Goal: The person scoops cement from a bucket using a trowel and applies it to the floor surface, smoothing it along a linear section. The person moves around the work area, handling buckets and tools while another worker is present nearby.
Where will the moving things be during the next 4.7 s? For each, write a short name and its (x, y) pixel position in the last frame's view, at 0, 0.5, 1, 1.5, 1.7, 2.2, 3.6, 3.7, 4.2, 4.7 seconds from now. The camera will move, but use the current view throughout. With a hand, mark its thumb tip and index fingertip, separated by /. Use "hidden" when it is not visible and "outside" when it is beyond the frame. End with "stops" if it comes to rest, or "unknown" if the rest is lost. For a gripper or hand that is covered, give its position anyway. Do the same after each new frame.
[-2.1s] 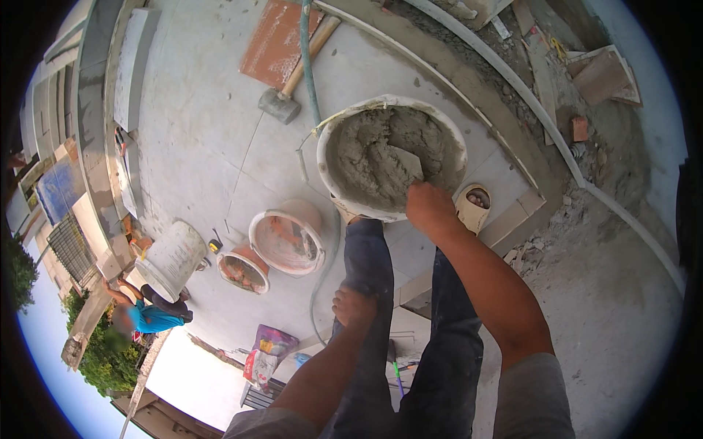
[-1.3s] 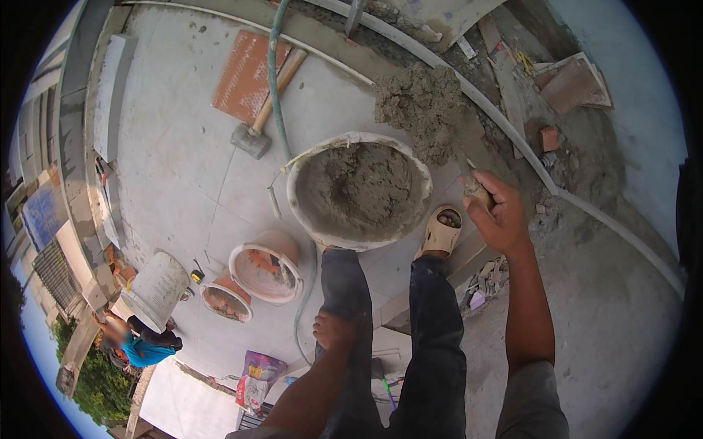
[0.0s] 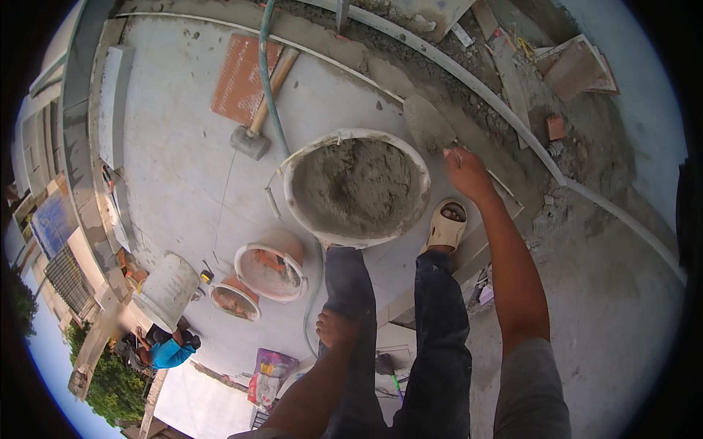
metal trowel with wooden handle: (434, 131) (394, 178) (387, 186) (385, 196) (411, 86) (396, 53) (385, 78) (350, 58) (443, 124) (489, 179)
right hand: (450, 152)/(453, 159) (423, 214)/(425, 198) (392, 213)/(400, 212) (417, 231)/(415, 206) (422, 153)/(428, 118) (402, 96)/(409, 86) (395, 108)/(403, 107) (366, 88)/(372, 85) (445, 155)/(450, 158) (487, 211)/(491, 211)

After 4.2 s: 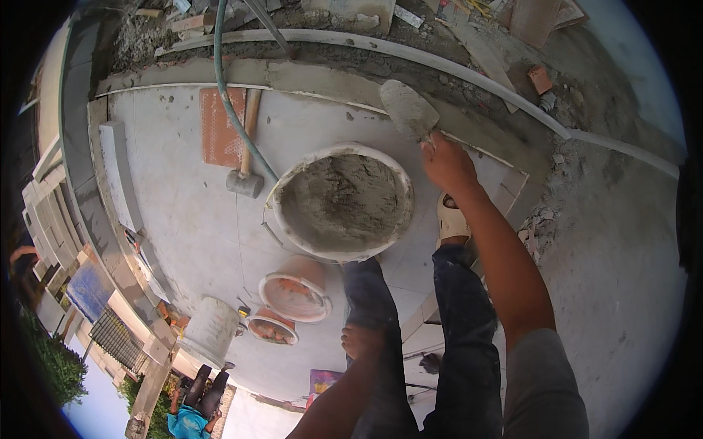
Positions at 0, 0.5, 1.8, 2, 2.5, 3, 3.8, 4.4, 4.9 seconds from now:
metal trowel with wooden handle: (414, 115) (483, 156) (452, 145) (501, 170) (506, 165) (529, 190) (561, 192) (337, 168) (395, 230)
left hand: (384, 325)/(351, 329) (384, 324)/(349, 330) (381, 329)/(344, 333) (383, 325)/(342, 329) (378, 328)/(338, 329) (377, 327)/(337, 328) (387, 320)/(353, 324) (305, 238)/(292, 239) (311, 249)/(323, 256)
right hand: (425, 146)/(433, 147) (489, 190)/(495, 189) (470, 173)/(471, 167) (509, 198)/(509, 197) (505, 198)/(512, 195) (523, 214)/(527, 215) (553, 227)/(560, 223) (359, 197)/(351, 171) (416, 268)/(421, 239)

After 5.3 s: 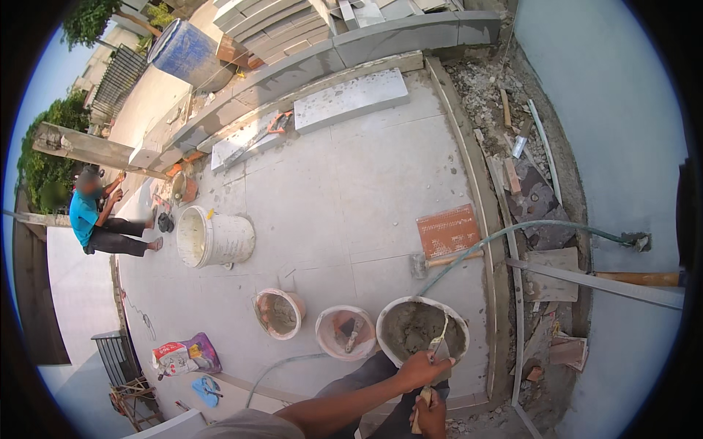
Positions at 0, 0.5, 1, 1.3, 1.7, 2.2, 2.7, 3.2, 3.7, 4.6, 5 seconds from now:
metal trowel with wooden handle: (428, 379) (468, 317) (447, 260) (413, 212) (397, 174) (400, 183) (405, 183) (404, 178) (414, 162) (412, 176) (432, 165)
white bucket of cement: (422, 335) (391, 240) (396, 168) (399, 170) (399, 168) (399, 168) (399, 168) (399, 168) (399, 168) (399, 168) (405, 168)
left hand: (450, 360)/(431, 369) (399, 235)/(389, 251) (400, 158)/(395, 177) (376, 158)/(375, 174) (333, 231)/(328, 243) (318, 245)/(314, 283) (279, 232)/(259, 266) (344, 174)/(353, 177) (343, 164)/(348, 155) (372, 148)/(365, 149) (389, 133)/(390, 149)
right hand: (419, 396)/(423, 388) (456, 358)/(462, 337) (424, 289)/(439, 283) (392, 240)/(404, 240) (402, 198)/(414, 188) (400, 191)/(405, 195) (407, 187)/(408, 194) (404, 184)/(409, 187) (400, 164)/(406, 175) (407, 192)/(410, 194) (432, 188)/(436, 188)

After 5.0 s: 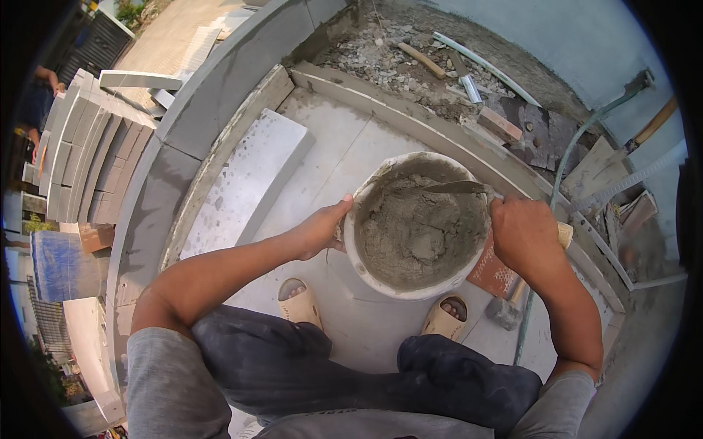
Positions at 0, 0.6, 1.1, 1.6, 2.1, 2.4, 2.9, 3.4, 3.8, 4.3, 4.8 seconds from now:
metal trowel with wooden handle: (467, 189) (441, 233) (472, 224) (446, 236) (481, 222) (445, 245) (476, 240) (540, 247) (572, 257) (580, 229) (571, 242)
white bucket of cement: (417, 226) (429, 213) (431, 222) (441, 222) (443, 222) (456, 225) (424, 209) (405, 197) stops
green hose: (554, 200) (554, 200) (554, 200) (554, 200) (554, 200) (554, 200) (554, 200) (554, 200) (542, 247) (532, 226) (530, 219)
left hand: (352, 195)/(365, 214) (399, 157)/(396, 178) (413, 169)/(404, 193) (431, 170)/(416, 190) (429, 172)/(415, 194) (438, 173)/(420, 196) (358, 144)/(351, 161) (384, 131)/(379, 126) (541, 257)/(530, 256) (538, 226)/(529, 232) (534, 224)/(526, 233)
right hand: (501, 224)/(503, 219) (461, 265)/(465, 256) (483, 253)/(490, 250) (463, 264)/(469, 253) (494, 254)/(502, 255) (460, 264)/(463, 264) (498, 268)/(492, 271) (545, 279)/(537, 287) (572, 285)/(564, 292) (577, 257)/(580, 252) (568, 267)/(569, 268)

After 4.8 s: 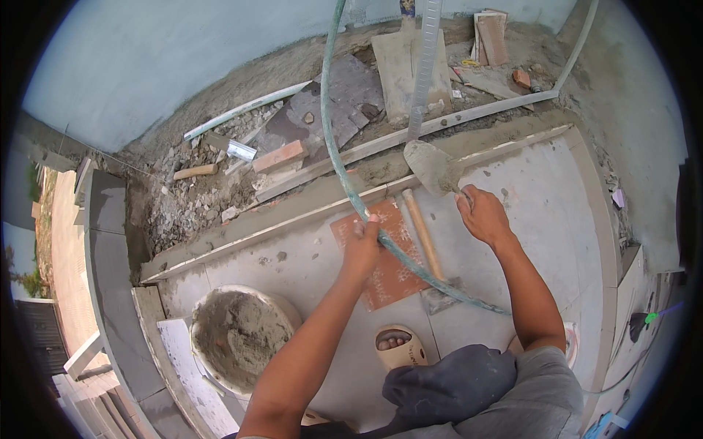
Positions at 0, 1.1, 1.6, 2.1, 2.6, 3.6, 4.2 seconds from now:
metal trowel with wooden handle: (438, 172) (388, 207) (455, 185) (459, 188) (376, 197) (383, 149) (476, 173)
green hose: (367, 218) (366, 221) (368, 222) (368, 225) (366, 225) (377, 231) (390, 234)
left hand: (376, 216)/(382, 227) (375, 222)/(379, 226) (375, 223)/(379, 227) (376, 223)/(379, 229) (376, 223)/(381, 231) (383, 230)/(384, 233) (374, 245)/(366, 241)
right hand: (459, 198)/(463, 194) (407, 218)/(418, 222) (463, 200)/(471, 210) (469, 198)/(474, 211) (394, 204)/(406, 219) (408, 165)/(409, 161) (486, 184)/(490, 198)

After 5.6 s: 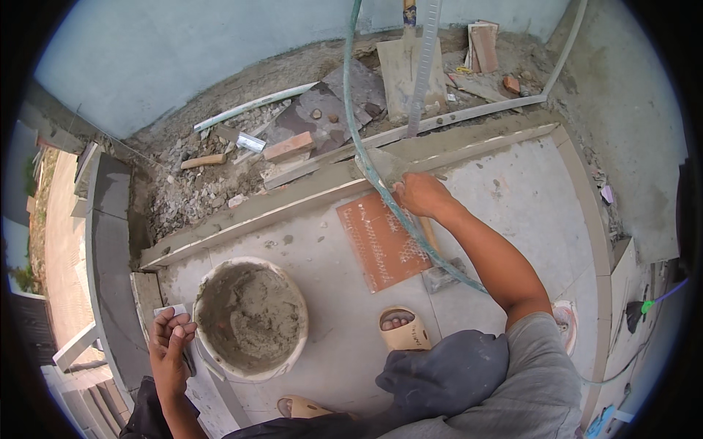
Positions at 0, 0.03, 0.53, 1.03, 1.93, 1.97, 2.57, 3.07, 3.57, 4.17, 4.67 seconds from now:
metal trowel with wooden handle: (384, 172) (380, 173) (444, 153) (492, 138) (364, 221) (353, 232) (319, 301) (327, 307) (329, 209) (358, 194) (368, 202)
white bucket of cement: (252, 318) (252, 318) (252, 318) (252, 318) (264, 311) (264, 313) (293, 301) (293, 300) (266, 315) (263, 322) (262, 324)
left hand: (176, 326)/(172, 312) (177, 326)/(174, 311) (180, 325)/(177, 311) (185, 321)/(180, 308) (192, 325)/(207, 336) (193, 325)/(208, 336) (228, 304)/(243, 318) (227, 298)/(245, 315) (200, 329)/(216, 336) (198, 337)/(214, 336) (199, 339)/(214, 340)
right hand: (399, 187)/(409, 190) (395, 186)/(405, 190) (456, 165)/(463, 170) (501, 149)/(503, 157) (403, 231)/(416, 227) (395, 240)/(407, 233) (346, 303)/(355, 290) (350, 308)/(361, 296) (371, 213)/(365, 210) (373, 215)/(379, 212) (379, 215)/(385, 226)

